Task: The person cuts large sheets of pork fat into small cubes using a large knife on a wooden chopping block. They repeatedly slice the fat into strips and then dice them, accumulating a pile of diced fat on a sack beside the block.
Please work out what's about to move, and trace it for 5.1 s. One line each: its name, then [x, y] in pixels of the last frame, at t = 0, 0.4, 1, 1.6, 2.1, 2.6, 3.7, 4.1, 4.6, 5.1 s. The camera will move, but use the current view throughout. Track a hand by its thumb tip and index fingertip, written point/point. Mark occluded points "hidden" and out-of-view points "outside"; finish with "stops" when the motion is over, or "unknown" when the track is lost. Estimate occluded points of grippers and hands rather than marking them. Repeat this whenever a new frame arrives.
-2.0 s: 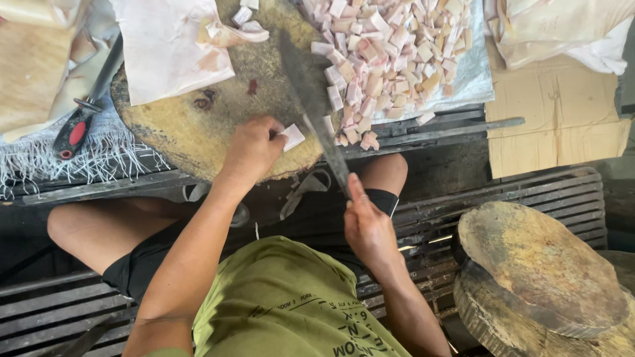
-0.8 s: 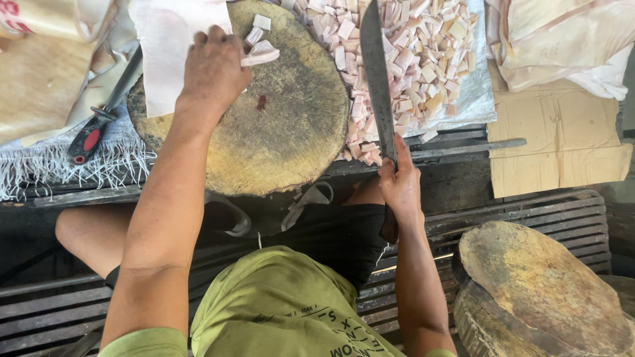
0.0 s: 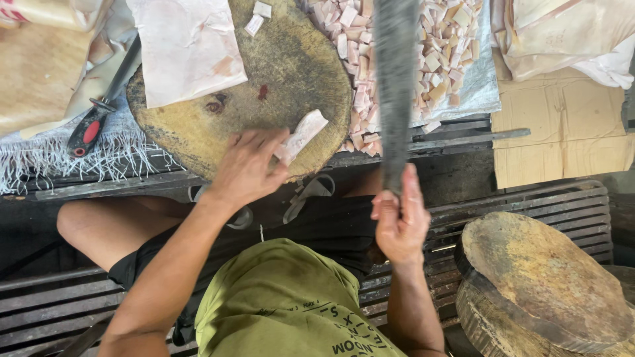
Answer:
large chopping knife: [395, 89] [453, 100] [424, 97] [306, 127] [301, 127] [300, 137] [361, 98] [371, 100] [368, 110] [362, 100]
sheet of pork fat: [189, 50] [189, 50] [189, 50] [189, 50] [189, 50] [189, 50] [197, 35] [243, 24] [270, 102] [301, 70]
narrow pork fat strip: [302, 136] [312, 143] [301, 146] [298, 150] [298, 145] [293, 150] hidden hidden hidden hidden
left hand: [286, 161]/[283, 132] [297, 159]/[303, 135] [286, 166]/[281, 142] [280, 172]/[283, 156] [287, 166]/[291, 151] [284, 167]/[289, 151] [206, 88]/[171, 75] [251, 42]/[243, 14] [218, 98]/[208, 94] [308, 94]/[267, 48]
right hand: [390, 193]/[412, 166] [408, 205]/[441, 186] [382, 205]/[403, 188] [349, 210]/[357, 181] [347, 209]/[351, 179] [347, 216]/[352, 184] [370, 170]/[380, 145] [374, 173]/[385, 147] [370, 191]/[379, 161] [370, 184]/[380, 153]

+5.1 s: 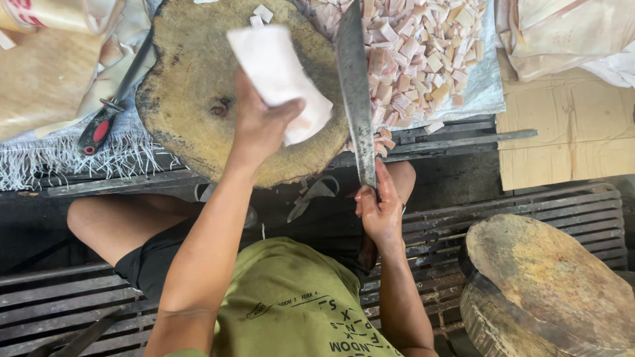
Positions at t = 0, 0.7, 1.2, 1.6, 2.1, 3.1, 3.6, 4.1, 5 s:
large chopping knife: [357, 104] [312, 126] [315, 132] [317, 137] [314, 156] [310, 132] [307, 117] [315, 123] [308, 120]
sheet of pork fat: [280, 81] [262, 133] [263, 135] [255, 144] [241, 150] [245, 166] [239, 169] [232, 163] [265, 135]
ragged pork fat strip: hidden hidden hidden hidden hidden hidden [301, 145] [328, 128] [330, 115]
left hand: [302, 100]/[260, 55] [261, 159]/[231, 138] [264, 163]/[251, 135] [255, 168]/[246, 144] [234, 170]/[224, 147] [249, 192]/[238, 171] [237, 188]/[227, 165] [238, 182]/[223, 148] [272, 159]/[245, 133]
right hand: [367, 189]/[376, 158] [346, 212]/[348, 182] [371, 214]/[367, 201] [360, 212]/[361, 178] [367, 230]/[364, 200] [335, 211]/[338, 179] [348, 214]/[354, 179] [346, 202]/[349, 167] [348, 215]/[356, 183]

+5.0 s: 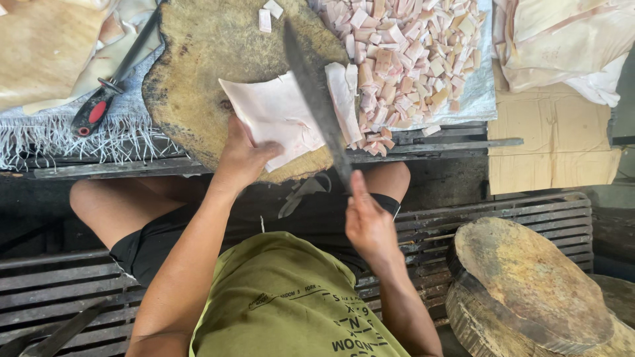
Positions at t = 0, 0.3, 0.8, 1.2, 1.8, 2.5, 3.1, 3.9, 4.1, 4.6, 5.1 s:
large chopping knife: [319, 107] [327, 111] [339, 118] [447, 97] [328, 130] [297, 116] [304, 130] [303, 96] [321, 97] [286, 119] [289, 126]
sheet of pork fat: [276, 119] [279, 115] [263, 139] [263, 148] [288, 140] [277, 147] [279, 154] [276, 126] [269, 131] [268, 145] [269, 147]
long pork fat strip: hidden hidden [313, 122] [313, 122] [343, 141] [329, 129] stops
left hand: [280, 144]/[253, 117] [281, 145]/[255, 113] [268, 165]/[256, 132] [271, 173]/[255, 138] [258, 146]/[252, 106] [253, 143]/[253, 124] [255, 149]/[257, 128] [268, 121]/[264, 97] [253, 132]/[223, 103] [255, 179]/[255, 144] [259, 180]/[255, 150]
right hand: [353, 203]/[363, 170] [375, 206]/[394, 187] [363, 207]/[370, 175] [375, 205]/[413, 190] [353, 215]/[360, 186] [337, 207]/[338, 174] [345, 214]/[344, 179] [336, 176]/[340, 142] [340, 189]/[352, 156] [329, 206]/[328, 173] [335, 210]/[334, 176]

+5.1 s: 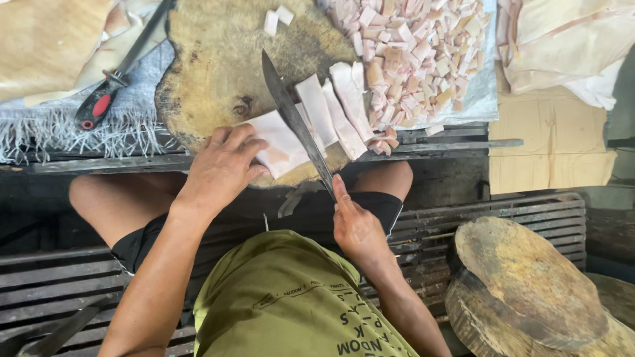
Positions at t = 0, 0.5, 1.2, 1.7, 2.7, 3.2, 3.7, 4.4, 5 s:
large chopping knife: [296, 123] [517, 119] [300, 91] [376, 60] [375, 86] [356, 85] [376, 90] [355, 85] [379, 77]
ragged pork fat strip: [351, 99] [351, 99] [351, 99] [348, 84] [321, 65] [288, 32] [325, 106] [318, 116] [314, 116]
long pork fat strip: [343, 121] [343, 121] [343, 121] [333, 111] [304, 86] [318, 49] stops
pork fat strip: [317, 109] [317, 109] [317, 109] [321, 69] [262, 18] [265, 27] stops
creased pork fat strip: hidden [314, 123] [314, 123] [301, 81] [256, 33] [252, 25] stops
pork fat strip: hidden hidden [287, 106] [278, 78] [227, 51] [225, 33] stops
pork fat strip with brown spot: hidden hidden [253, 129] [236, 71] [212, 2] [211, 7] stops
left hand: [265, 175]/[262, 145] [271, 176]/[256, 140] [278, 166]/[271, 155] [247, 122]/[243, 103] [296, 98]/[294, 67] [271, 47]/[259, 17] [293, 134]/[310, 120] [287, 143]/[289, 117] [289, 138]/[291, 117]
right hand: [338, 207]/[338, 174] [404, 220]/[442, 206] [332, 181]/[338, 143] [365, 131]/[362, 113] [365, 159]/[369, 136] [352, 160]/[359, 132] [371, 177]/[388, 145] [375, 180]/[385, 147] [389, 186]/[407, 155]

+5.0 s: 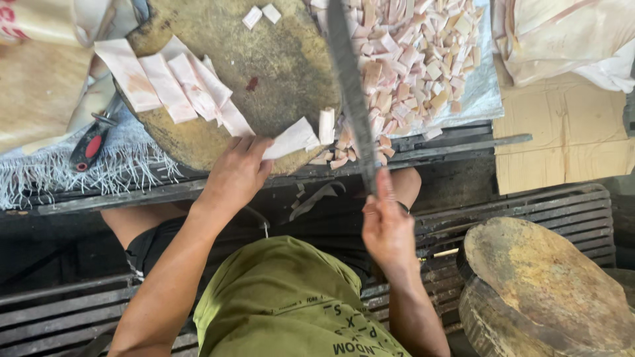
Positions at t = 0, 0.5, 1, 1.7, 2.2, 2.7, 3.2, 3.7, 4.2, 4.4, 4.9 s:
large chopping knife: [353, 94] [351, 93] [352, 92] [357, 99] [312, 135] [347, 100] [349, 99] [378, 90] [368, 92] [383, 92] [353, 107]
pork fat strip: [204, 72] [204, 72] [204, 72] [204, 72] [204, 72] [205, 59] [275, 91] [314, 134] [311, 137] [319, 134] [318, 138]
left hand: [268, 164]/[268, 143] [276, 159]/[276, 137] [290, 153]/[290, 133] [296, 157]/[287, 139] [248, 135]/[238, 105] [243, 112]/[230, 80] [268, 121]/[271, 92] [279, 159]/[297, 136] [281, 156]/[281, 137] [288, 154]/[286, 137] [294, 156]/[289, 141]
right hand: [375, 204]/[390, 171] [372, 204]/[387, 172] [376, 206]/[388, 174] [364, 200]/[368, 201] [353, 224]/[359, 190] [368, 177]/[376, 149] [365, 179]/[373, 150] [387, 198]/[402, 169] [384, 198]/[398, 166] [372, 198]/[383, 172] [364, 207]/[375, 178]

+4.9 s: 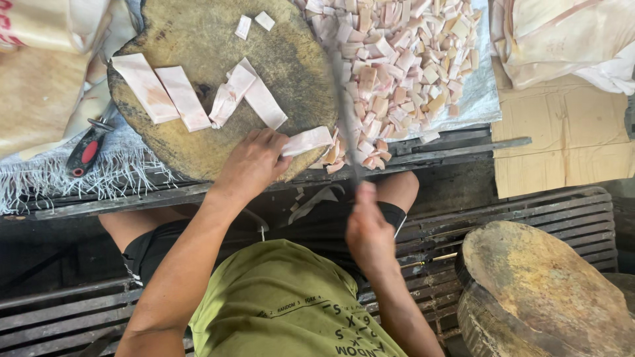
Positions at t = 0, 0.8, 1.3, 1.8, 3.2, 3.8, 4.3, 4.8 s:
large chopping knife: [344, 109] [394, 93] [387, 98] [317, 120] [341, 104] [306, 124] stops
long pork fat strip: [261, 96] [261, 96] [261, 96] [261, 96] [300, 149] [286, 151] [289, 151] [291, 147]
pork fat strip: [306, 142] [308, 129] [302, 130] [303, 132] hidden hidden hidden hidden
left hand: [287, 159]/[282, 144] [299, 143]/[294, 130] [297, 148]/[289, 126] [301, 142]/[303, 130] [302, 146]/[290, 117] [278, 176]/[269, 146] [272, 175]/[268, 156] [274, 168]/[281, 155]
right hand: [357, 208]/[367, 180] [381, 205]/[403, 181] [385, 209]/[406, 183] [346, 209]/[354, 178] [359, 186]/[366, 155] [349, 213]/[349, 182] stops

